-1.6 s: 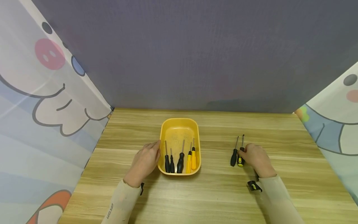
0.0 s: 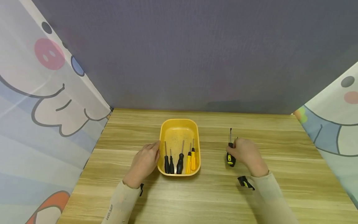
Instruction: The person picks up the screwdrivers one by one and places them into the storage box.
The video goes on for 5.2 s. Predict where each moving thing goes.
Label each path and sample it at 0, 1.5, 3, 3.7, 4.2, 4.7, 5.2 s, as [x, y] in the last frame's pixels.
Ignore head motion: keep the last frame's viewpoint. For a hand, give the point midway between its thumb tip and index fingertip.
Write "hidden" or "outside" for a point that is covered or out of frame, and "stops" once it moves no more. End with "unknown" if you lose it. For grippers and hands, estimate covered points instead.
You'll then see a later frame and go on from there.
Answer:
black and yellow screwdriver: [230, 152] [185, 159] stops
right hand: [234, 153] [183, 163] [207, 160] [242, 165] [262, 172] stops

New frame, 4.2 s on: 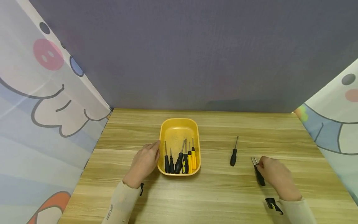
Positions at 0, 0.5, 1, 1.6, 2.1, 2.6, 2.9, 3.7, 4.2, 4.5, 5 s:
black screwdriver with thick handle: [258, 174] [259, 174] [256, 174] [249, 171] [231, 162] [201, 154] [188, 155] [173, 163] stops
short black screwdriver: hidden hidden [262, 176] [252, 171] [234, 168] stops
right hand: [262, 171] [263, 171] [263, 171] [254, 168] [232, 158] [202, 153] [189, 156] [177, 161] [185, 160] [199, 157] [223, 155]

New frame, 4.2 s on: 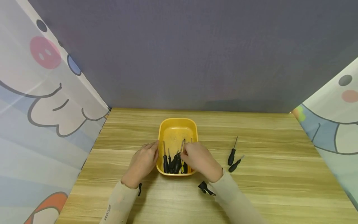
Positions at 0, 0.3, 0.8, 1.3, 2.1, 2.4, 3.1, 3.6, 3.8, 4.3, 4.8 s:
black screwdriver with long thin shaft: [232, 154] [232, 154] [232, 154] [232, 154] [232, 154] [233, 154] [231, 154] [227, 152] [221, 150] [198, 150] [183, 159]
right hand: [184, 159] [198, 157] [222, 155] [236, 154] [235, 157] [236, 157] [234, 158] [229, 155] [224, 152] [199, 151] [183, 158]

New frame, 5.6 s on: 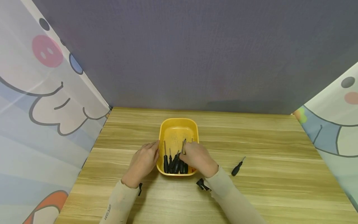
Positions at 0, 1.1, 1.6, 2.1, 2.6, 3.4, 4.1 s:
short black screwdriver: [238, 167] [238, 167] [238, 167] [237, 172] [237, 172] [237, 170] [218, 155]
right hand: [184, 161] [218, 159] [236, 165] [240, 169] [238, 169] [236, 168] [216, 152]

